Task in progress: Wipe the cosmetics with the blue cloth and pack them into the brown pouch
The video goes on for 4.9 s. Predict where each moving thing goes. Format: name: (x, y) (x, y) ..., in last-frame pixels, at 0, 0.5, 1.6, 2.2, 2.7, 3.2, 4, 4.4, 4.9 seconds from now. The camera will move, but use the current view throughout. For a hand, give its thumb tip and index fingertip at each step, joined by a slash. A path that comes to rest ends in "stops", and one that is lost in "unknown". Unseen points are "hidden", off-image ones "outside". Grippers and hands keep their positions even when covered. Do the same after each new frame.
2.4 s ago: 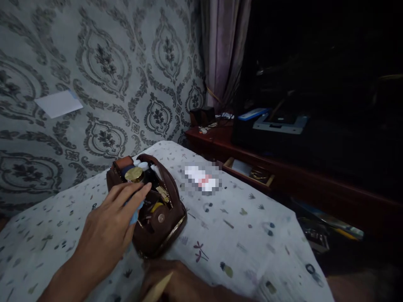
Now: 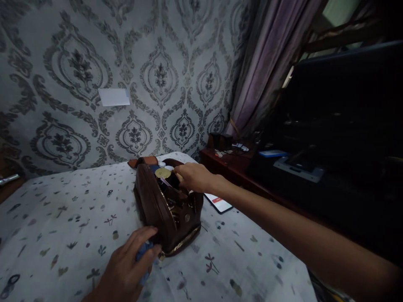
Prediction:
blue cloth: (144, 253) (144, 254) (139, 255) (165, 213) (151, 219) stops
beige cosmetic tube: (173, 169) (174, 170) hidden (178, 167) (192, 181) (178, 187) (199, 165) (175, 182) (167, 188)
left hand: (141, 255)/(158, 248) (141, 255)/(157, 247) (138, 249)/(154, 243) (157, 207)/(179, 197) (148, 216)/(166, 213) (154, 217)/(169, 211) (152, 217)/(167, 211) (150, 219)/(166, 212) (148, 217)/(166, 211)
right hand: (181, 180)/(178, 178) (181, 192)/(177, 180) (180, 184)/(178, 181) (180, 175)/(175, 159) (188, 186)/(191, 156) (176, 197)/(173, 173) (197, 160)/(193, 153) (186, 191)/(172, 182) (180, 189)/(175, 191)

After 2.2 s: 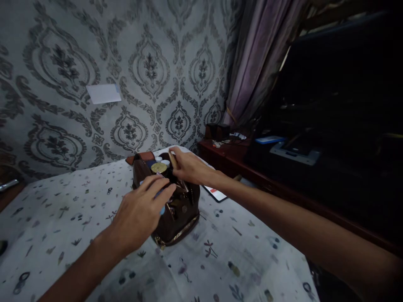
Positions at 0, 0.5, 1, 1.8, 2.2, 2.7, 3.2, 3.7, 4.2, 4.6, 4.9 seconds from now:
blue cloth: (161, 206) (147, 213) (148, 212) (146, 211) (146, 211) (147, 212) (147, 212) (161, 200) (158, 201) (150, 207) (142, 214)
beige cosmetic tube: (173, 160) (186, 173) (173, 180) (191, 157) (169, 175) (162, 182) (165, 185) (175, 183) (179, 182) (172, 184) (165, 190)
left hand: (153, 201)/(174, 189) (145, 210)/(162, 206) (151, 210)/(165, 204) (149, 211)/(163, 204) (147, 213)/(162, 205) (146, 211)/(162, 204) (147, 209)/(162, 204) (162, 194)/(164, 193) (164, 192)/(164, 197) (156, 195)/(160, 180) (147, 205)/(151, 188)
right hand: (176, 168)/(170, 153) (181, 179)/(184, 148) (171, 190)/(167, 166) (189, 152)/(184, 145) (181, 183)/(167, 175) (175, 182)/(170, 184) (175, 183)/(179, 186) (172, 189)/(175, 183) (189, 175)/(187, 172) (176, 172)/(183, 175) (163, 182)/(163, 173)

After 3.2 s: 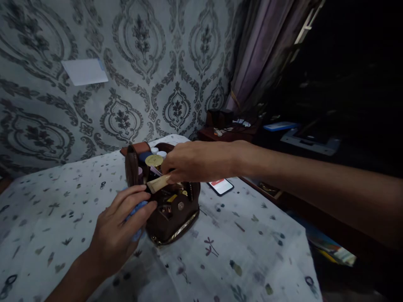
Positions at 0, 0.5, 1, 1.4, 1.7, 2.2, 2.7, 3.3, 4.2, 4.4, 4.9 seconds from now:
blue cloth: (137, 216) (154, 201) (151, 203) (139, 212) (131, 221) (135, 226) (141, 225) (137, 228) (43, 272) (25, 290) outside
beige cosmetic tube: (158, 184) (170, 182) (174, 181) (165, 185) (159, 189) hidden hidden hidden hidden hidden hidden
brown leather pouch: (164, 195) (165, 198) (166, 196) (167, 196) (165, 195) (166, 195) (165, 195) (167, 194) (153, 199) stops
left hand: (138, 211)/(156, 206) (155, 194)/(158, 192) (157, 193)/(158, 197) (147, 198)/(152, 179) (138, 208)/(141, 188) (139, 214)/(143, 195) (147, 213)/(146, 190) (145, 216)/(142, 194) (25, 263)/(42, 240) outside outside
right hand: (170, 182)/(176, 185) (166, 190)/(169, 182) (186, 175)/(184, 169) (170, 171)/(179, 173) (156, 180)/(157, 169) (163, 187)/(162, 170) (163, 197)/(158, 191) (179, 181)/(167, 183) (120, 294)/(109, 300) (98, 297)/(93, 301) (103, 292)/(102, 300)

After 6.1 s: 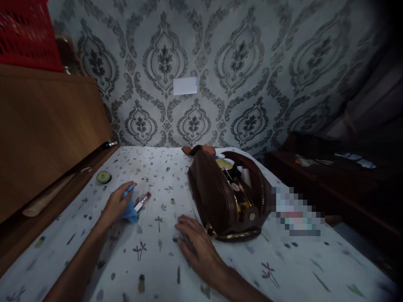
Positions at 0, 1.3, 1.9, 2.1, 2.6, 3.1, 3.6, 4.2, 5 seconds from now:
blue cloth: (130, 211) hidden (130, 203) (158, 197) (173, 205) (169, 211) (157, 208) (171, 215) (153, 213)
red lip gloss tube: (142, 202) (170, 209) (171, 208) (174, 211) (178, 216) (176, 218) (172, 216) (175, 220) (168, 220)
right hand: (182, 240)/(174, 229) (168, 222)/(169, 212) (175, 220)/(167, 210) (178, 221)/(173, 204) (178, 222)/(173, 215) (177, 221)/(176, 216) (177, 221)/(177, 222) (173, 225)/(172, 220) (172, 221)/(173, 218)

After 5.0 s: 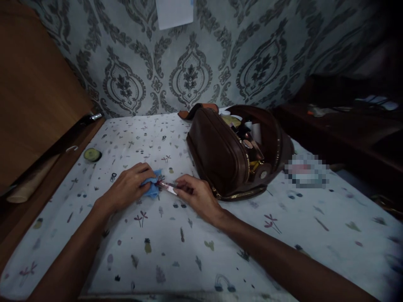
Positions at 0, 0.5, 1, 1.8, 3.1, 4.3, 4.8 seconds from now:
blue cloth: (152, 185) (174, 185) (155, 186) (154, 191) (166, 189) (148, 193) (160, 190)
red lip gloss tube: (170, 189) (180, 192) (170, 187) (169, 187) (176, 189) (167, 184) (176, 182)
left hand: (151, 180)/(156, 181) (168, 191)/(174, 192) (151, 183)/(158, 183) (151, 187)/(160, 187) (162, 189)/(173, 186) (155, 171)/(159, 179) (160, 169)/(166, 171)

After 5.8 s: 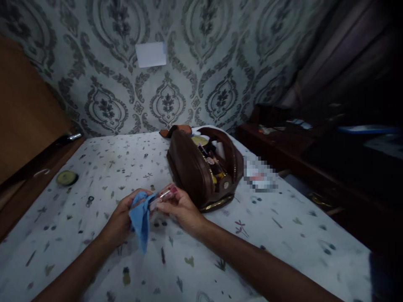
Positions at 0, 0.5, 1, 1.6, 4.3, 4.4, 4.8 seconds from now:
blue cloth: (140, 216) (152, 203) (205, 168) (200, 169) hidden hidden (95, 185)
red lip gloss tube: (164, 197) (179, 198) (241, 184) hidden (223, 162) stops
small round green-lidded jar: (67, 178) (67, 178) (67, 178) (67, 178) (67, 178) (71, 177) (101, 173)
left hand: (152, 201)/(152, 200) (162, 182)/(158, 183) (198, 171)/(225, 166) (193, 172)/(218, 164) unknown
right hand: (156, 205)/(161, 200) (171, 210)/(178, 202) (244, 195)/(240, 185) (224, 158)/(214, 150) (154, 220)/(144, 220) (154, 220)/(144, 220) (156, 217)/(147, 217)

